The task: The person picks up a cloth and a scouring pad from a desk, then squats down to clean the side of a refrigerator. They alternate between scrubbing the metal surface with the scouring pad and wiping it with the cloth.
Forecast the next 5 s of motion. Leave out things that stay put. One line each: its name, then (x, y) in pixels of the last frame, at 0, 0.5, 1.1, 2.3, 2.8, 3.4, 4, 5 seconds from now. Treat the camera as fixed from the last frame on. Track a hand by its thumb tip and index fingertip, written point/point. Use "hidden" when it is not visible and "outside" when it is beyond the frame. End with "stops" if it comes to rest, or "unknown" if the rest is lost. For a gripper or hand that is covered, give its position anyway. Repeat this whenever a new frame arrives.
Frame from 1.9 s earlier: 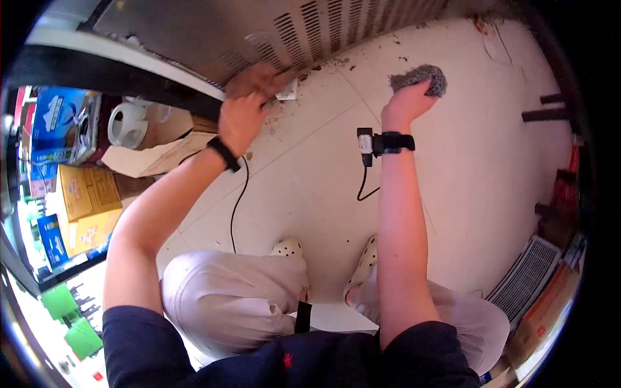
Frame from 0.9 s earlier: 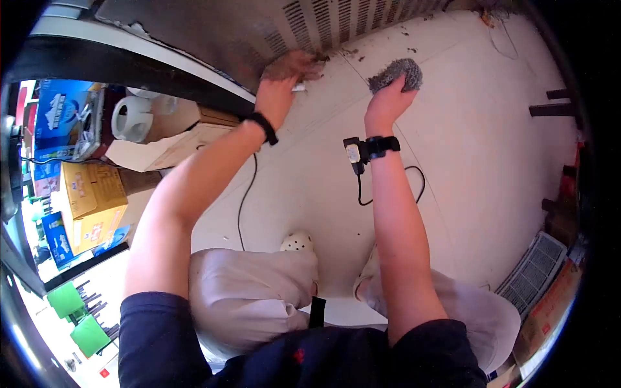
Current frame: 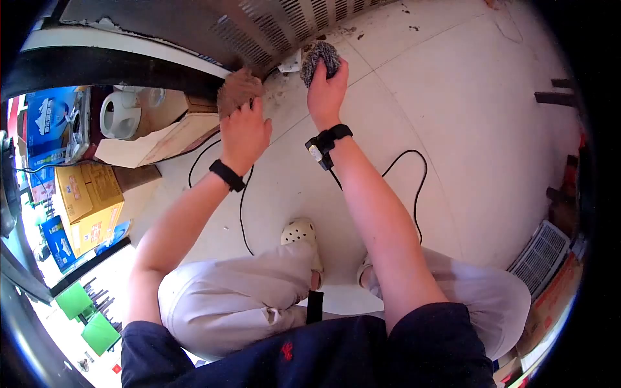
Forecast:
brown cloth: (239, 90) (200, 98) (202, 89) (186, 105) (185, 105) (199, 97) (243, 52) (249, 50)
steel wool scouring pad: (319, 61) (282, 53) (279, 59) (294, 52) (287, 55) (249, 92) (304, 46) (319, 20)
left hand: (267, 123)/(254, 106) (247, 122)/(219, 94) (243, 105)/(212, 76) (214, 105)/(208, 82) (214, 112)/(199, 91) (233, 114)/(209, 84) (260, 80)/(257, 46) (262, 76)/(263, 39)
right hand: (319, 60)/(331, 56) (274, 52)/(289, 52) (279, 57)/(286, 57) (278, 57)/(282, 56) (278, 55)/(278, 53) (251, 90)/(254, 88) (294, 50)/(290, 54) (308, 34)/(310, 37)

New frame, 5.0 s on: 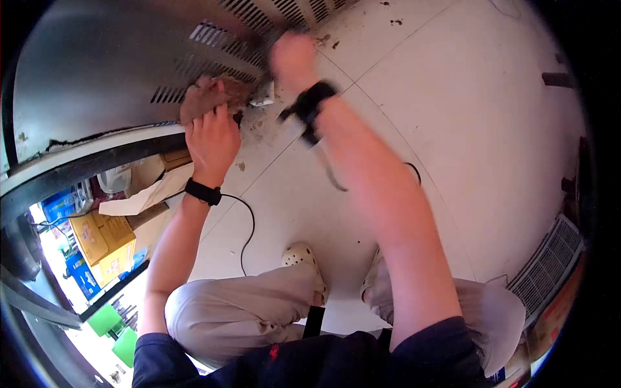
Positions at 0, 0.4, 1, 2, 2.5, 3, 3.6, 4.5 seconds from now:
brown cloth: (209, 97) (242, 53) (272, 63) (273, 48) (185, 72) (160, 55) (175, 35) (190, 17)
steel wool scouring pad: (283, 37) (308, 41) (334, 60) (337, 63) (287, 47) (276, 54) outside hidden
left hand: (230, 118)/(218, 82) (256, 89)/(255, 72) (280, 96)/(277, 65) (276, 81)/(271, 53) (216, 111)/(191, 66) (212, 70)/(160, 30) (220, 53)/(171, 15) (237, 38)/outside
right hand: (274, 56)/(278, 58) (308, 41)/(309, 45) (348, 49)/(345, 57) (349, 54)/(347, 59) (279, 48)/(299, 44) (269, 56)/(287, 51) outside outside

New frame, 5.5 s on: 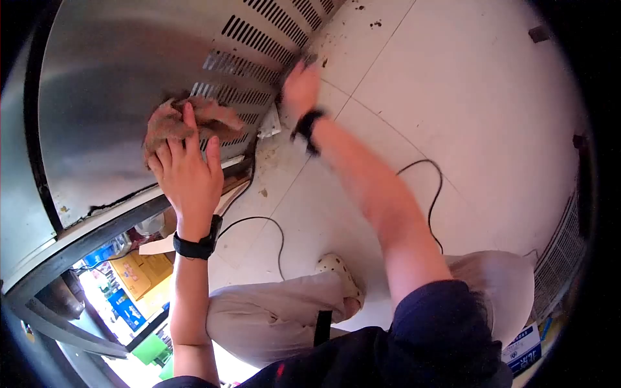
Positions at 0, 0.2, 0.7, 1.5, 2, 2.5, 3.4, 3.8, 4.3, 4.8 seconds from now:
brown cloth: (180, 122) (182, 121) (180, 119) (194, 137) (265, 92) (294, 56) (312, 24) (226, 18) (224, 1) outside
steel wool scouring pad: (303, 64) (300, 59) (320, 25) (244, 136) (371, 37) (460, 119) outside outside outside outside
left hand: (214, 137)/(188, 103) (213, 141)/(190, 109) (215, 131)/(190, 98) (223, 156)/(199, 126) (271, 126)/(266, 101) (282, 87)/(294, 60) (309, 61)/(307, 28) (261, 61)/(224, 25) (261, 47)/(214, 8) (263, 51)/(217, 6)
right hand: (298, 61)/(308, 60) (295, 57)/(305, 56) (316, 24)/(321, 29) (248, 145)/(251, 142) (367, 32)/(375, 30) (465, 115)/(466, 117) outside outside outside outside

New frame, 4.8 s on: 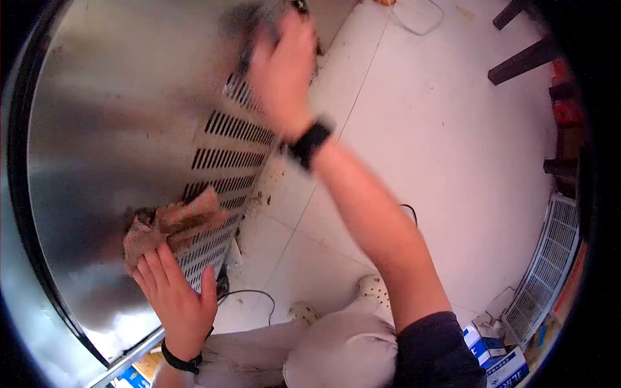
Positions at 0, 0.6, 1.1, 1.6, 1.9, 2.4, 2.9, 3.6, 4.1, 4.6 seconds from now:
brown cloth: (163, 225) (163, 227) (166, 220) (182, 198) (184, 199) (191, 185) (203, 174) (206, 176) (207, 171) (207, 178)
steel wool scouring pad: (270, 27) (272, 56) (248, 122) (244, 169) (293, 77) (290, 85) (269, 118) (286, 84) (300, 90) (299, 84)
left hand: (203, 270)/(158, 242) (207, 276)/(163, 245) (213, 264)/(170, 231) (229, 249)/(190, 208) (227, 252)/(190, 209) (237, 242)/(197, 192) (237, 235)/(204, 183) (239, 232)/(214, 182) (244, 229)/(217, 176) (238, 239)/(210, 189)
right hand: (262, 47)/(276, 23) (266, 72)/(270, 56) (250, 139)/(255, 120) (244, 177)/(246, 163) (283, 79)/(298, 68) (283, 86)/(297, 77) (260, 126)/(276, 109) (284, 88)/(298, 76) (295, 90)/(296, 77) (288, 89)/(295, 77)

